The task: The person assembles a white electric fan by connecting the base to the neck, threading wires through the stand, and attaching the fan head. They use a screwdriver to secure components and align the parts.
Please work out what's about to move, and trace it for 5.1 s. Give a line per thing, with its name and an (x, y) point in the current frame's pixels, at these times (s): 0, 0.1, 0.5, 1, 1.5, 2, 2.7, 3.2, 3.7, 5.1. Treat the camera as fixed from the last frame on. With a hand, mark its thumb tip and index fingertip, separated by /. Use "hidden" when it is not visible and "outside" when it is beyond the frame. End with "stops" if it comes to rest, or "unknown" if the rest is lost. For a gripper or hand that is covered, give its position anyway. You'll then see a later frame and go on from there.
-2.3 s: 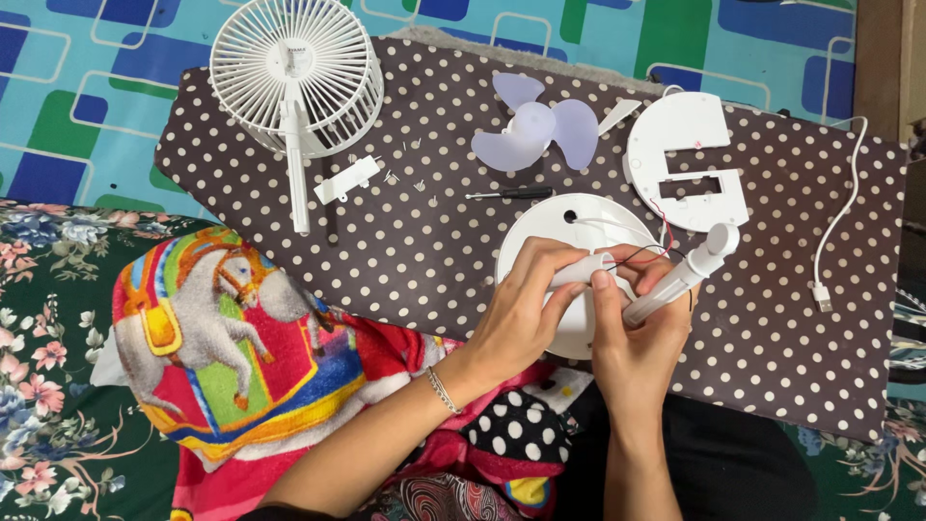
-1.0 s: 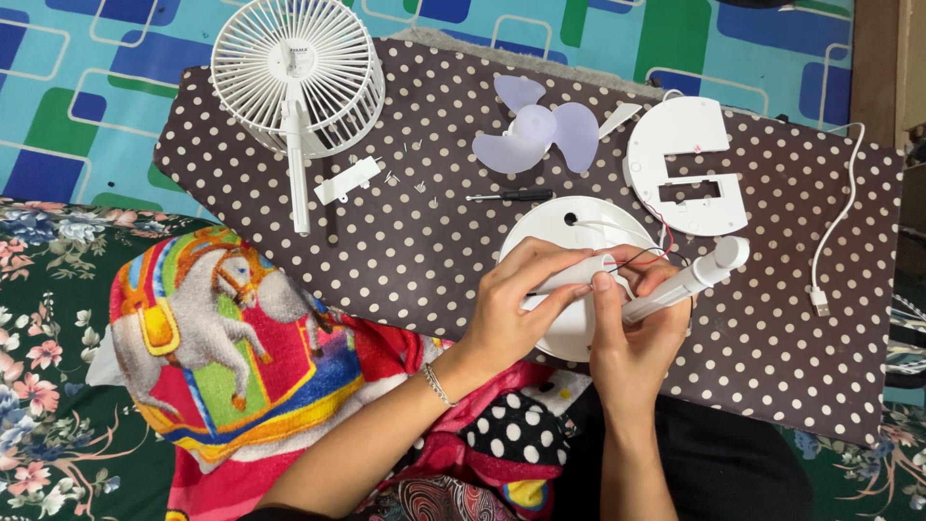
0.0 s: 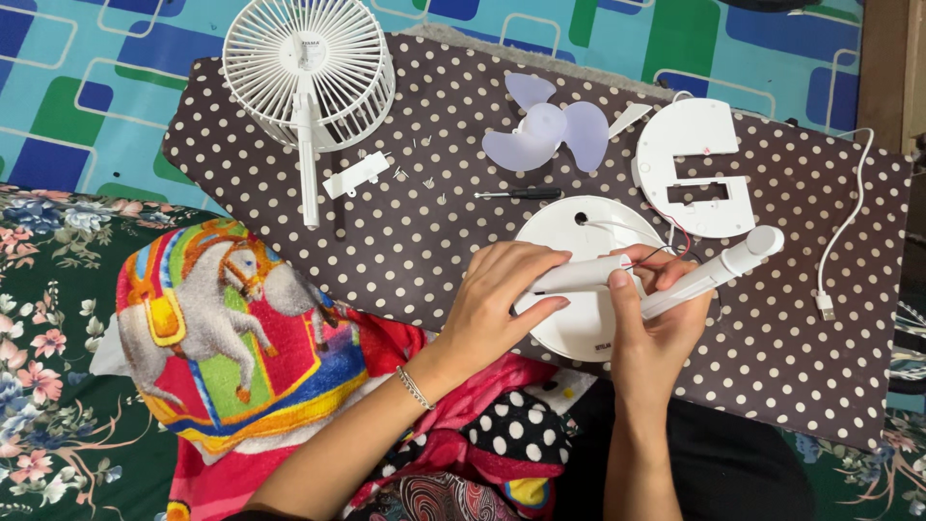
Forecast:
round white fan base with hinged tube: (592, 278) (592, 279) (593, 278) (590, 278) (590, 276) (593, 280) (596, 285) (596, 289) (589, 299) (573, 291)
white fan neck rod: (712, 274) (712, 273) (707, 279) (691, 277) (689, 274) (684, 276) (742, 308) (756, 313) (834, 320) (676, 350)
left hand: (564, 305)/(563, 257) (563, 300)/(564, 257) (558, 294)/(566, 257) (554, 289)/(564, 253) (554, 287)/(559, 256) (554, 289)/(563, 257) (565, 288)/(569, 254) (574, 304)/(575, 270) (539, 323)/(555, 299) (533, 319)/(541, 291)
right hand: (615, 273)/(660, 277) (617, 274)/(659, 276) (617, 265)/(654, 279) (598, 272)/(645, 274) (595, 270)/(645, 277) (591, 271)/(644, 277) (645, 268)/(682, 298) (641, 273)/(686, 298) (847, 334)/(776, 321) (636, 348)/(661, 325)

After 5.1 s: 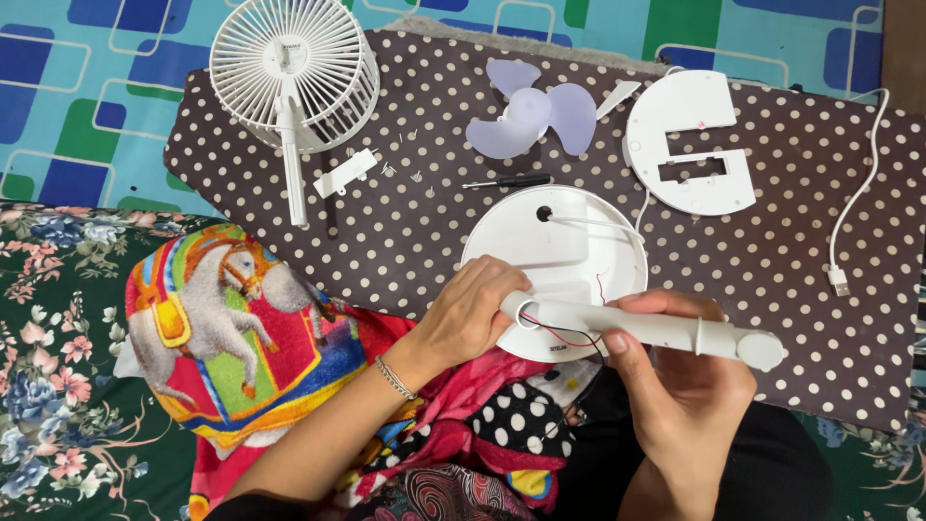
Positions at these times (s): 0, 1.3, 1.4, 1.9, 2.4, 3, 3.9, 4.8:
white fan neck rod: (654, 330) (616, 374) (618, 371) (676, 289) (810, 320) (641, 272) (833, 358) (628, 267)
left hand: (517, 304)/(518, 274) (525, 314)/(525, 287) (527, 314)/(526, 286) (544, 302)/(539, 269) (541, 298)/(531, 264) (535, 289)/(532, 252) stops
right hand: (613, 329)/(637, 305) (567, 358)/(588, 345) (570, 355)/(590, 344) (637, 290)/(655, 269) (793, 297)/(786, 301) (558, 277)/(605, 273) (775, 309)/(832, 323) (570, 275)/(582, 280)

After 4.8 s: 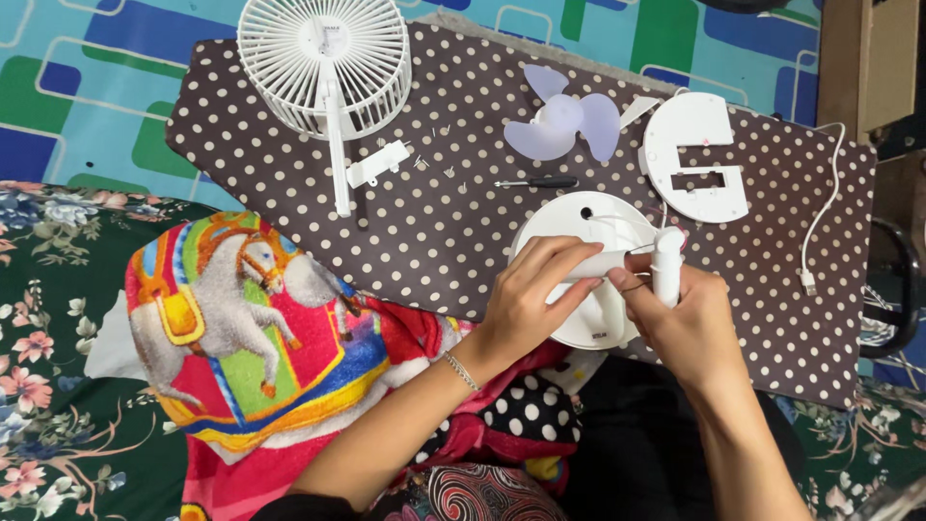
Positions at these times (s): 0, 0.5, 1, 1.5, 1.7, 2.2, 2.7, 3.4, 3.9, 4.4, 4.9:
white fan neck rod: (667, 266) (672, 276) (642, 279) (657, 272) (662, 279) (660, 276) (682, 275) (662, 270) (693, 264) (704, 260) (704, 260)
left hand: (595, 280)/(598, 246) (596, 281)/(598, 247) (595, 281)/(603, 247) (593, 279)/(599, 246) (585, 279)/(582, 235) (572, 279)/(573, 247) (588, 280)/(587, 249) (581, 276)/(584, 248) (593, 278)/(591, 251) (590, 278)/(585, 241) (542, 284)/(502, 220)
right hand: (616, 272)/(618, 276) (617, 272)/(619, 274) (617, 281)/(617, 274) (614, 279)/(612, 281) (639, 277)/(637, 259) (610, 277)/(609, 244) (643, 262)/(619, 249) (643, 248)/(605, 254) (669, 250)/(649, 232) (686, 255)/(724, 246) (588, 258)/(599, 243)

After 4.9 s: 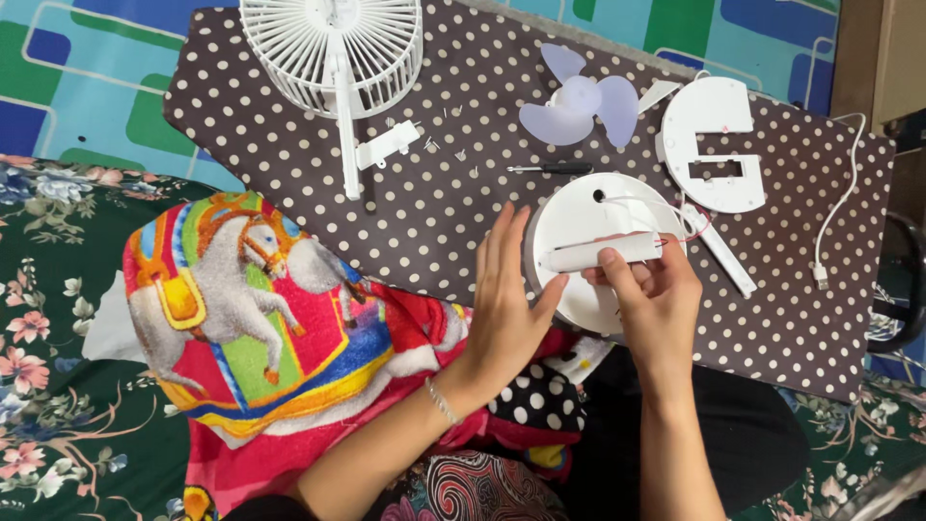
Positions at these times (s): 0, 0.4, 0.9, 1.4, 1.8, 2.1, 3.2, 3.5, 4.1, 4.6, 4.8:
round white fan base with hinged tube: (606, 253) (619, 254) (625, 238) (634, 245) (598, 226) (590, 210) (590, 211) (547, 202) (549, 208) (552, 210) (553, 227)
left hand: (561, 276)/(523, 210) (566, 280)/(548, 220) (566, 272)/(552, 212) (589, 288)/(586, 221) (589, 236)/(613, 166) (589, 209)/(590, 136) (576, 224)/(562, 177) (529, 184)/(509, 152) (514, 180)/(499, 159) (511, 197)/(501, 175) (490, 206)/(484, 190)
right hand: (607, 250)/(618, 235) (630, 244)/(655, 235) (641, 260)/(667, 243) (662, 305)/(669, 268) (605, 260)/(588, 246) (584, 243)/(585, 213) (596, 264)/(591, 227) (690, 276)/(679, 234) (593, 264)/(587, 242) (595, 252)/(578, 247) (617, 267)/(619, 246)

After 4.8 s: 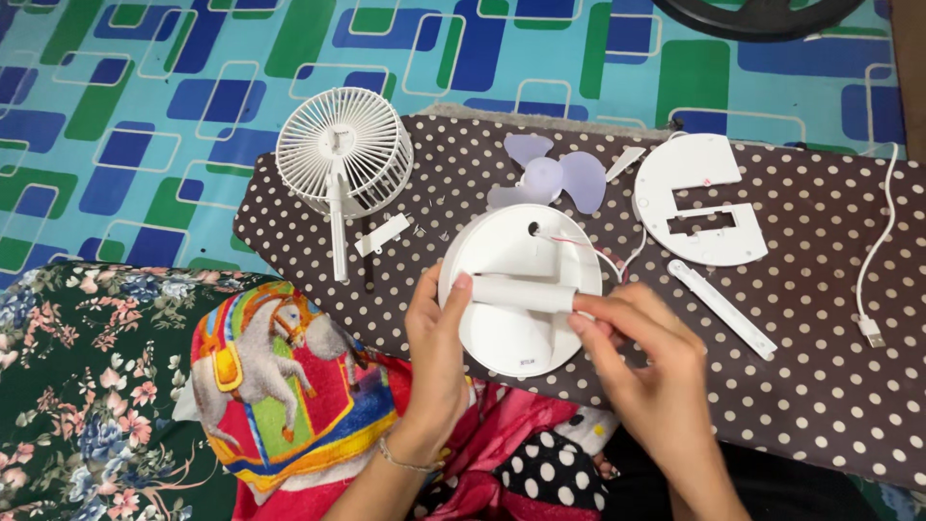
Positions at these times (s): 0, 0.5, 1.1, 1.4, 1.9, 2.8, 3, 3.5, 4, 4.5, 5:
round white fan base with hinged tube: (519, 289) (533, 325) (547, 334) (553, 316) (517, 301) (547, 319) (516, 298) (526, 290) (528, 292) (577, 329) (565, 282)
left hand: (463, 275)/(469, 262) (464, 269)/(490, 262) (491, 268)/(516, 259) (500, 268)/(513, 259) (491, 259)/(485, 252) (503, 284)/(506, 277) (466, 262)/(473, 258) (495, 283)/(486, 260) (483, 320)/(506, 269) (576, 345)/(556, 268) (568, 335)/(543, 236)
right hand: (578, 324)/(577, 303) (608, 359)/(622, 330) (601, 382)/(618, 337) (585, 374)/(586, 328) (582, 337)/(591, 318) (613, 355)/(613, 318) (647, 342)/(658, 305) (562, 330)/(546, 313) (612, 307)/(579, 307) (647, 316)/(619, 294) (608, 307)/(597, 302)

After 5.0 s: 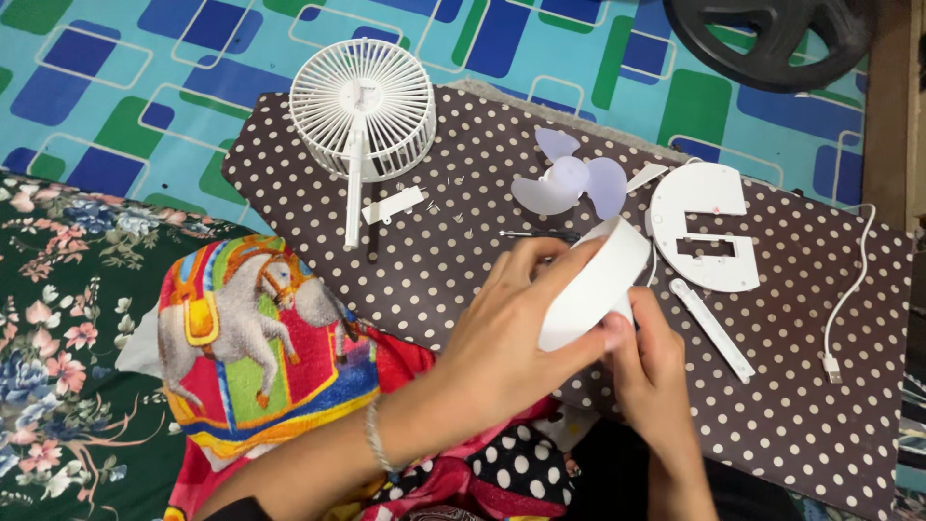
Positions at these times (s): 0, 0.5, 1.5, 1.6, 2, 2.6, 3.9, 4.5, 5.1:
round white fan base with hinged tube: (590, 285) (592, 287) (624, 311) (640, 319) (609, 308) (558, 305) (620, 267) (571, 240) (581, 210)
left hand: (607, 338)/(598, 238) (593, 309)/(584, 262) (559, 416)/(576, 399) (549, 399)/(560, 394) (577, 470)/(654, 349) (570, 405)/(624, 321) (588, 294)/(588, 183) (499, 228)/(490, 192) (488, 172)/(498, 209)
right hand: (616, 314)/(601, 308) (612, 317)/(617, 307) (599, 355)/(608, 325) (601, 359)/(612, 328) (584, 369)/(601, 324) (563, 376)/(564, 336) (627, 338)/(613, 309) (673, 278)/(637, 239) (775, 234)/(715, 285)

